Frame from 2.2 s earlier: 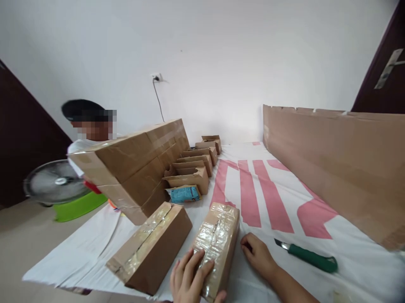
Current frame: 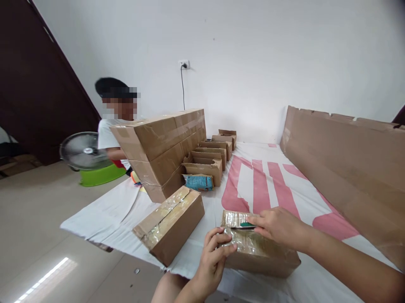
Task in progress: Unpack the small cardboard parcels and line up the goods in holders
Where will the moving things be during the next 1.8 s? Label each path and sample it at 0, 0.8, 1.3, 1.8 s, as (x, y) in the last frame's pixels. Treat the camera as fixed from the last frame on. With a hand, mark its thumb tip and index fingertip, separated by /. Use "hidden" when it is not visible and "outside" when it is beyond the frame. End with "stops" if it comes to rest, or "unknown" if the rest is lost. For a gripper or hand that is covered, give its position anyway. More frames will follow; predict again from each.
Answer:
small taped cardboard parcel: (259, 246) (262, 246) (266, 256) (266, 256)
green utility knife: (249, 226) (302, 246) (314, 259) (311, 239)
left hand: (225, 252)/(236, 250) (224, 253)/(236, 247) (230, 249)/(227, 226) (231, 248)/(227, 230)
right hand: (255, 229)/(247, 223) (315, 252)/(299, 239) (326, 265)/(305, 250) (320, 246)/(301, 227)

